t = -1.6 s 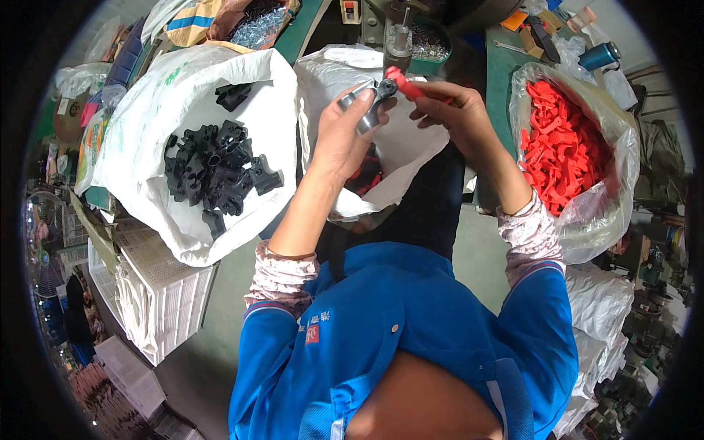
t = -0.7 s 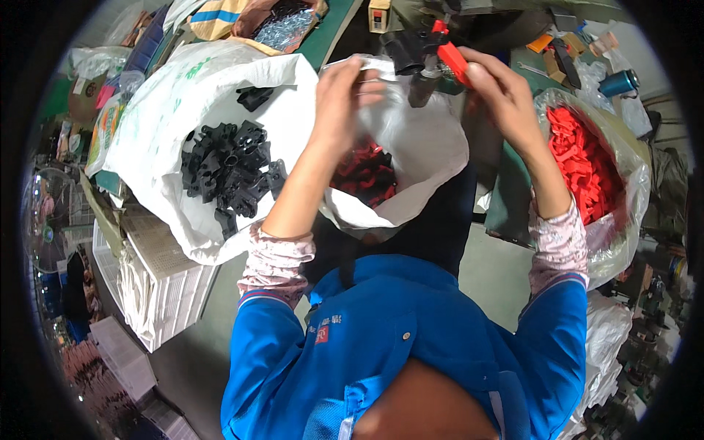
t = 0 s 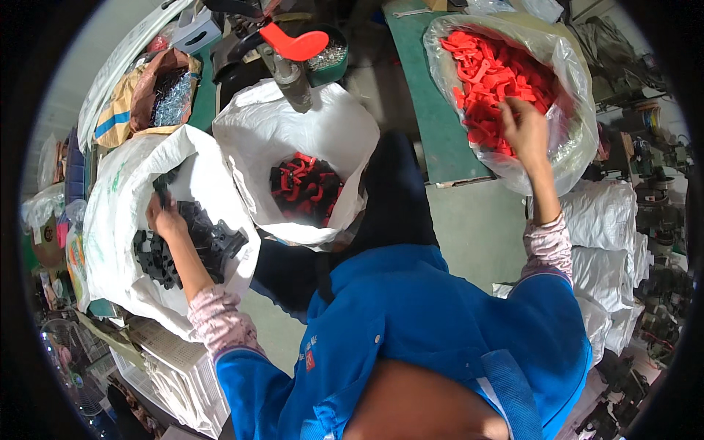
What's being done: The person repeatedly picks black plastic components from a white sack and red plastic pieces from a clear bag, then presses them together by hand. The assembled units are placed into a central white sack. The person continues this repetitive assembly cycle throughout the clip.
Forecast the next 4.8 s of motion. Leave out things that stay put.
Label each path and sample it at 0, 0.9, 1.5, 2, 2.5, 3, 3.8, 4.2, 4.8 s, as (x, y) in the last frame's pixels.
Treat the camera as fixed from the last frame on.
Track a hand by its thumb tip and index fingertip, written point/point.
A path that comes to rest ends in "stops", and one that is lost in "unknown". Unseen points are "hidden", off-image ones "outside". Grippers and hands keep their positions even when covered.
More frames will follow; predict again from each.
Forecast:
black plastic component: (163, 194) (292, 130) (264, 67) (257, 64) (257, 64) (257, 64) hidden hidden hidden
red plastic lever: hidden (338, 95) (319, 30) (339, 48) (296, 65) (296, 65) hidden hidden hidden
black plastic component: (167, 188) (167, 188) (167, 188) (167, 188) (185, 171) (189, 194) (278, 111) (274, 69) (253, 63)
red plastic lever: hidden hidden hidden hidden hidden (534, 65) (316, 82) (315, 42) (308, 50)
left hand: (155, 195)/(156, 194) (285, 123)/(293, 114) (246, 48)/(268, 46) (220, 126)/(226, 120) (192, 170)/(177, 164) (177, 190)/(193, 172) (261, 102)/(277, 90) (252, 54)/(273, 58) (199, 235)/(190, 218)
right hand: (497, 108)/(504, 100) (343, 99)/(335, 111) (296, 46)/(295, 31) (349, 49)/(335, 56) (470, 90)/(467, 81) (517, 63)/(523, 63) (306, 100)/(290, 89) (298, 55)/(304, 60) (429, 80)/(429, 85)

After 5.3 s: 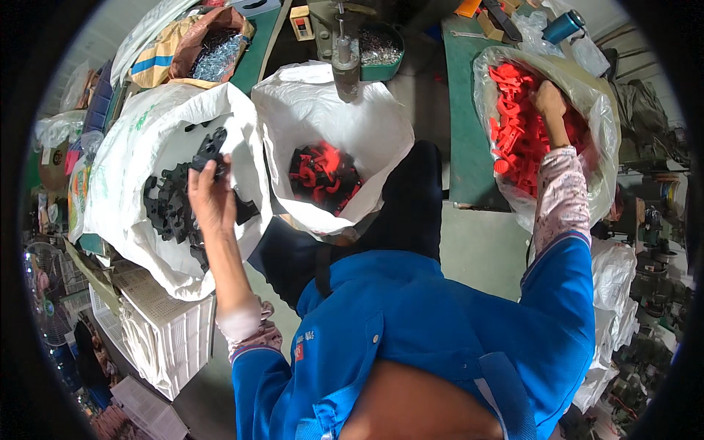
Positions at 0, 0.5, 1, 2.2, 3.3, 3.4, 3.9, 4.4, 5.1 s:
black plastic component: (209, 154) (343, 107) (334, 47) (333, 88) hidden hidden hidden hidden hidden
red plastic lever: hidden (387, 82) (377, 24) (336, 66) hidden hidden hidden hidden hidden
black plastic component: hidden (234, 206) (234, 206) (208, 199) (314, 87) (318, 61) (316, 41) (316, 41) hidden
red plastic lever: hidden hidden hidden hidden (361, 65) (369, 42) (382, 45) (350, 47) hidden
black plastic component: hidden hidden hidden hidden hidden hidden hidden (203, 164) (276, 144)
left hand: (211, 163)/(209, 154) (341, 97)/(348, 90) (315, 28)/(331, 30) (211, 193)/(195, 185) (307, 69)/(324, 63) (305, 45)/(321, 40) (282, 74)/(290, 74) (209, 157)/(199, 146) (262, 135)/(272, 129)
right hand: (528, 89)/(542, 92) (399, 91)/(384, 85) (362, 34)/(359, 19) (522, 110)/(516, 99) (358, 75)/(350, 68) (361, 55)/(354, 38) (398, 47)/(384, 42) (480, 151)/(481, 147) (521, 137)/(527, 135)

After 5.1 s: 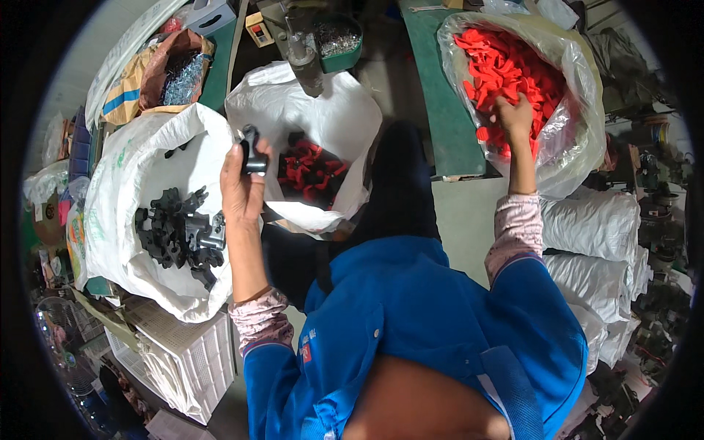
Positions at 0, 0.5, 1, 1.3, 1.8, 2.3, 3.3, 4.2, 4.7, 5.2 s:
black plastic component: (252, 153) (313, 112) (280, 77) (271, 49) hidden hidden hidden hidden hidden hidden
red plastic lever: hidden (371, 85) (320, 50) (321, 29) (336, 37) (336, 37) hidden hidden hidden hidden
black plastic component: hidden hidden hidden hidden hidden (168, 199) (299, 108) (273, 47) hidden hidden
red plastic lever: hidden hidden hidden hidden hidden hidden (338, 84) (321, 23) (325, 45) (325, 45)
black plastic component: hidden hidden hidden hidden hidden hidden (211, 237) (211, 237) (211, 226) (239, 166)
red plastic lever: hidden hidden hidden hidden hidden (478, 151) (478, 151) (478, 151) (478, 151) (459, 139)
left hand: (236, 148)/(245, 140) (314, 108)/(318, 96) (262, 68)/(278, 54) (270, 27)/(284, 35) (197, 196)/(185, 179) (164, 206)/(167, 195) (293, 96)/(303, 86) (258, 115)/(260, 110) (221, 230)/(204, 221) (220, 170)/(240, 148)
right hand: (499, 99)/(504, 96) (383, 87)/(372, 87) (314, 62)/(298, 51) (309, 38)/(317, 35) (404, 94)/(397, 91) (516, 141)/(518, 131) (332, 101)/(318, 83) (318, 35)/(318, 27) (402, 156)/(403, 143) (457, 148)/(460, 137)

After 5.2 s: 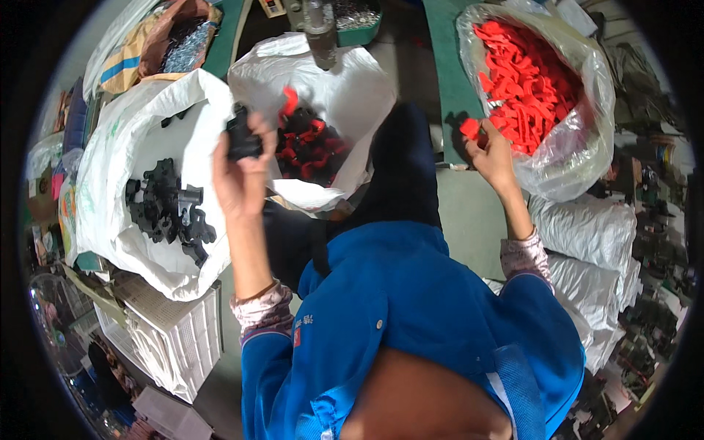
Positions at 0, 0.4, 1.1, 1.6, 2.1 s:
black plastic component: (242, 134) (303, 88) (292, 5) (287, 9) (287, 9)
red plastic lever: (472, 130) (359, 56) outside outside outside
left hand: (221, 137)/(243, 116) (310, 77)/(319, 70) outside (201, 175)/(188, 154) (166, 191)/(152, 186)
right hand: (469, 139)/(472, 127) (379, 64)/(366, 67) outside (429, 59)/(417, 53) (519, 117)/(527, 111)

